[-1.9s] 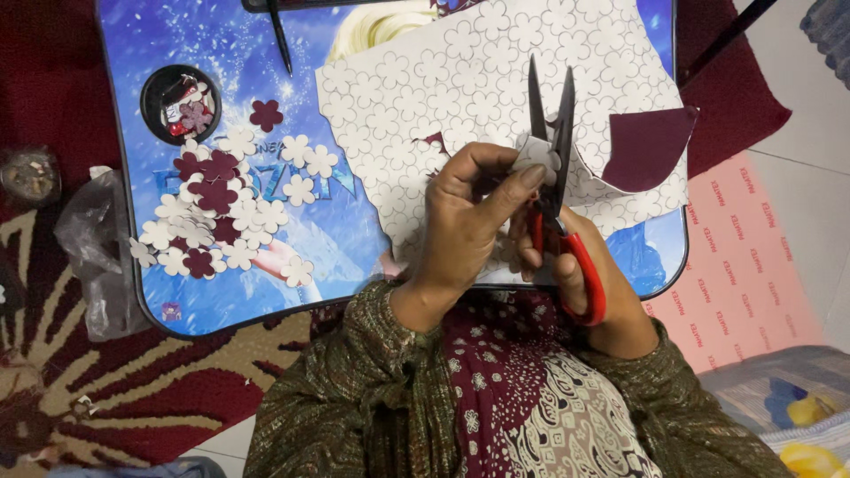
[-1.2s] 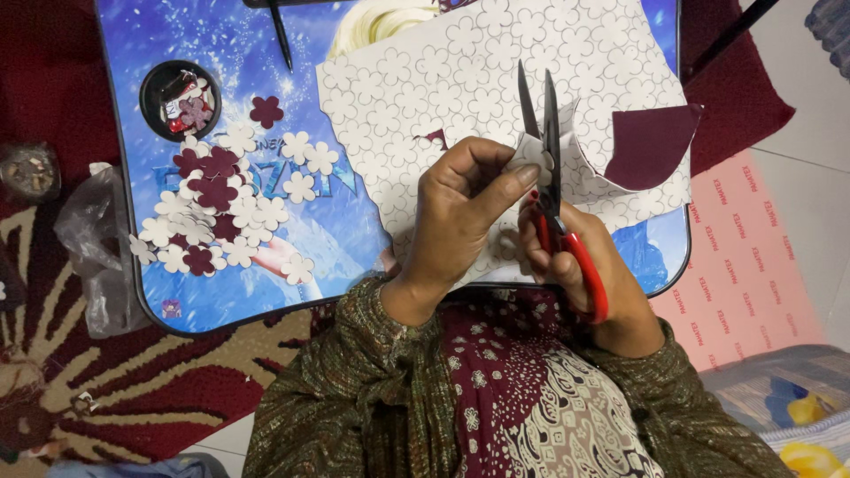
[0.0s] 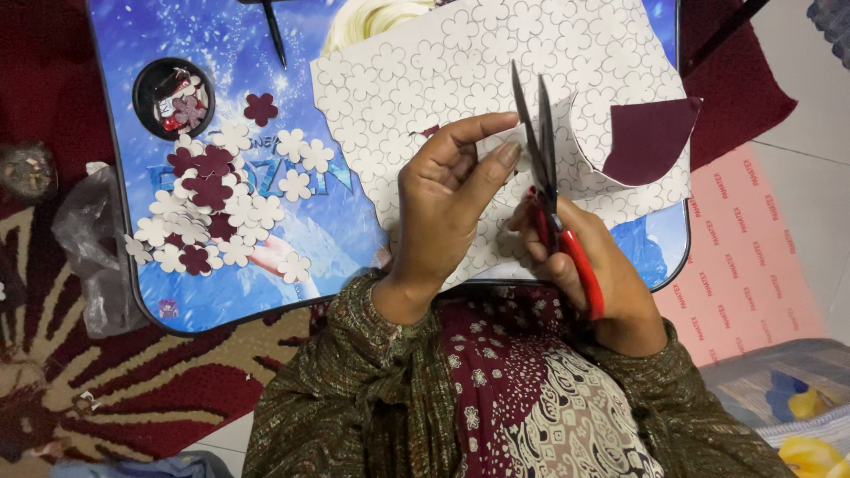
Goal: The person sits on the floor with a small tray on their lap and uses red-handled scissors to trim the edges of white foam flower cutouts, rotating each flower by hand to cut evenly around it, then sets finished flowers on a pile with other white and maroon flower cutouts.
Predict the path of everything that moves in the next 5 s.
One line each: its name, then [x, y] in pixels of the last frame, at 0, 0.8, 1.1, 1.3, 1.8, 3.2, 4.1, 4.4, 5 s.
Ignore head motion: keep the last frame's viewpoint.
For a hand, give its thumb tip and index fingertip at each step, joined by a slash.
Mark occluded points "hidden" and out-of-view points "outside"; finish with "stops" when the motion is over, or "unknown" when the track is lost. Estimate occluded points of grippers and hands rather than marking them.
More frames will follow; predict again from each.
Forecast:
white flower cutout: [513, 147] [505, 155] [497, 148] [491, 143] [487, 136] [508, 139] [496, 137] [500, 139] [514, 143]
left hand: [508, 154]/[510, 125] [514, 161]/[500, 127] [507, 153]/[492, 110] [498, 148]/[483, 108] [494, 146]/[469, 97] [512, 153]/[493, 102] [491, 140]/[466, 95] [495, 145]/[477, 103] [502, 152]/[486, 113]
right hand: [554, 260]/[516, 225] [550, 261]/[531, 240] [544, 256]/[532, 240] [542, 263]/[531, 243] [535, 259]/[531, 243] [564, 260]/[536, 244] [545, 259]/[538, 254] [554, 267]/[520, 241] [554, 260]/[516, 234]

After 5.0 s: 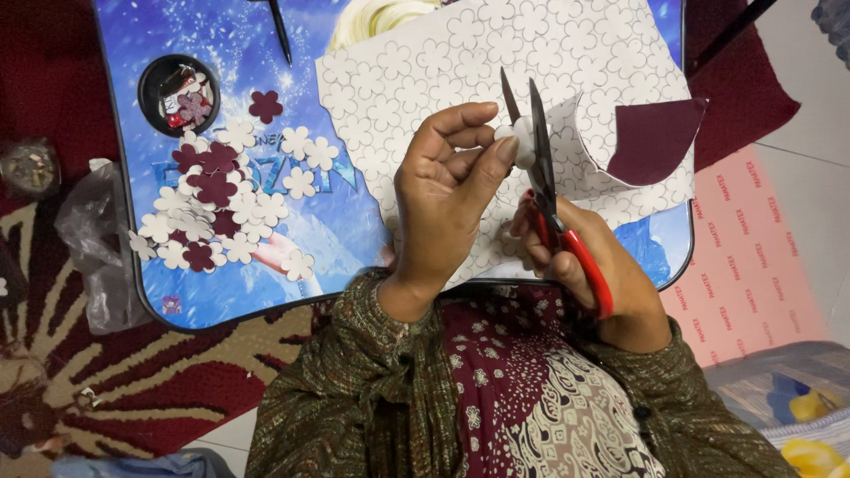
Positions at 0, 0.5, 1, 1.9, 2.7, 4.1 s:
white flower cutout: [518, 142] [534, 153] [535, 154] [533, 157] [510, 144] [505, 151]
left hand: [506, 151]/[490, 112] [534, 165]/[524, 137] [532, 167]/[526, 144] [531, 165]/[518, 125] [506, 150]/[494, 111] [510, 158]/[481, 91]
right hand: [558, 260]/[519, 234] [573, 261]/[524, 228] [561, 255]/[533, 240] [566, 258]/[536, 240] stops

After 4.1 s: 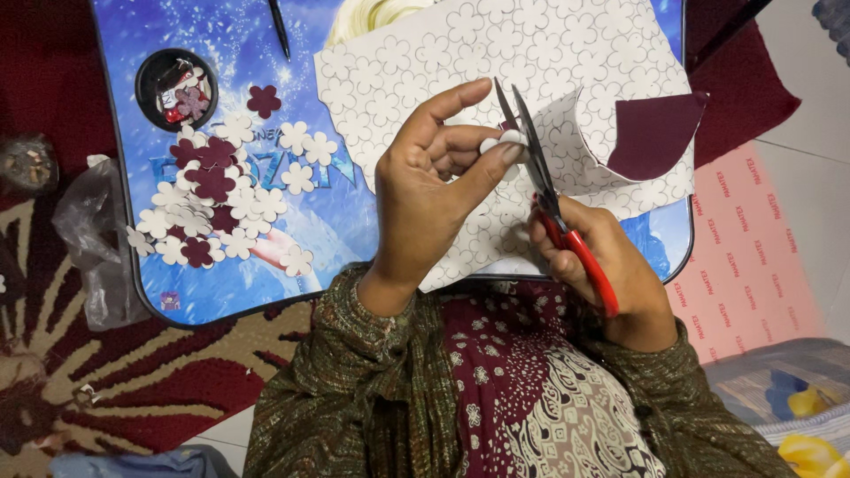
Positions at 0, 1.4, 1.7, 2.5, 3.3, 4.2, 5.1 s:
white flower cutout: [505, 146] [515, 144] [510, 140] [507, 140] [540, 145] [544, 171] [524, 165]
left hand: [510, 153]/[481, 86] [521, 162]/[497, 98] [513, 161]/[488, 93] [506, 151]/[486, 97] [535, 172]/[531, 165] [531, 178]/[532, 151] [515, 163]/[508, 119]
right hand: [560, 258]/[539, 242] [576, 268]/[542, 244] [572, 267]/[544, 246] [566, 270]/[536, 245] [573, 261]/[519, 231] [578, 269]/[519, 221] [571, 261]/[531, 242]

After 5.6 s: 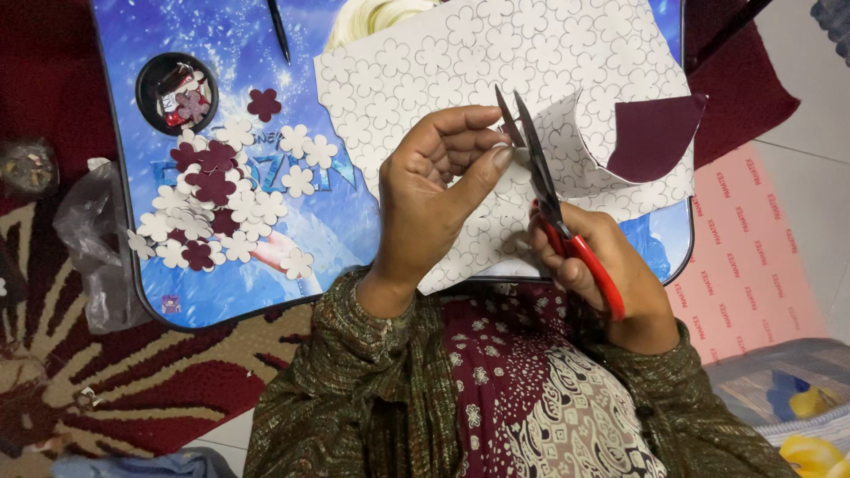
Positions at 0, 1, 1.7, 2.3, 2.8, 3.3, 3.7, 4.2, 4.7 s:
red-handled scissors: [552, 218] [547, 211] [552, 215] [565, 186] [558, 197] [541, 270] [543, 229] [539, 202] [522, 226]
white flower cutout: [509, 154] [504, 151] [507, 157] [478, 131] hidden hidden hidden hidden hidden
small flower-patterned sheet with maroon back: [635, 137] [635, 137] [635, 137] [635, 137] [635, 137] [626, 147] [554, 91] [485, 84] [447, 85]
left hand: [502, 156]/[492, 113] [490, 147]/[480, 104] [501, 164]/[493, 120] [470, 143]/[464, 105] [343, 129]/[309, 98] [527, 162]/[552, 127] [497, 108]/[481, 68] [442, 88]/[441, 49] [439, 101]/[419, 50]
right hand: [570, 264]/[541, 251] [558, 257]/[539, 248] [566, 264]/[534, 246] [603, 211]/[538, 225] [591, 243]/[534, 244] [563, 335]/[518, 282] [581, 278]/[517, 261] [569, 221]/[513, 240] [556, 239]/[499, 269]

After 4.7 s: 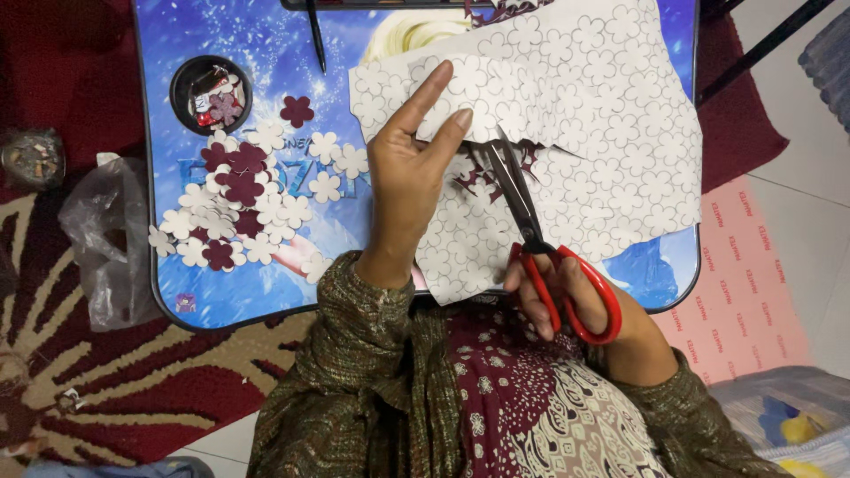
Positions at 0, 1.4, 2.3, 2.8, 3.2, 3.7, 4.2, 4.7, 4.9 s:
red-handled scissors: [535, 243] [546, 236] [545, 250] [548, 241] [546, 240] [546, 239] [542, 244] [526, 256] [529, 271]
small flower-patterned sheet with maroon back: [485, 104] [497, 141] [486, 152] [513, 178] [512, 177] [509, 179] [497, 182] [443, 156] [404, 114]
left hand: [465, 118]/[448, 69] [504, 177]/[484, 121] [486, 172]/[477, 130] [517, 207]/[508, 165] [519, 204]/[503, 164] [514, 205]/[496, 155] [494, 204]/[487, 158] [446, 172]/[439, 134] [402, 122]/[387, 82]
right hand: [570, 257]/[509, 284] [569, 273]/[517, 273] [552, 284]/[536, 291] [566, 289]/[521, 264] [561, 281]/[523, 274] [556, 282]/[536, 282] [559, 286]/[523, 275] [550, 311]/[500, 283] [568, 323]/[521, 299]

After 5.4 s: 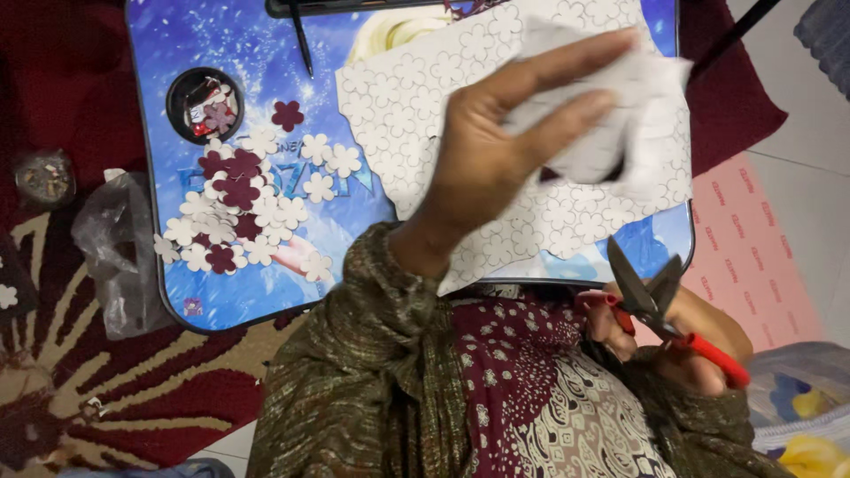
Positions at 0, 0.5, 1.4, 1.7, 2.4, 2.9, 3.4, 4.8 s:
red-handled scissors: [656, 320] [560, 236] [529, 230] [520, 221] [513, 209] [518, 213] [519, 230] [537, 225]
small flower-patterned sheet with maroon back: [604, 106] [463, 150] [459, 166] [460, 172] [448, 163] [417, 106] [433, 114] [495, 133]
left hand: [584, 114]/[592, 75] [457, 137]/[460, 101] [449, 150]/[446, 116] [459, 165]/[450, 125] [446, 165]/[433, 126] [418, 138]/[395, 97] [449, 156]/[420, 107] [503, 180]/[476, 134]
right hand: [688, 332]/[597, 311] [579, 254]/[540, 273] [549, 248]/[514, 270] [545, 242]/[498, 256] [518, 239]/[506, 251] [528, 266]/[502, 251] [535, 284]/[498, 257] [547, 273]/[521, 256]

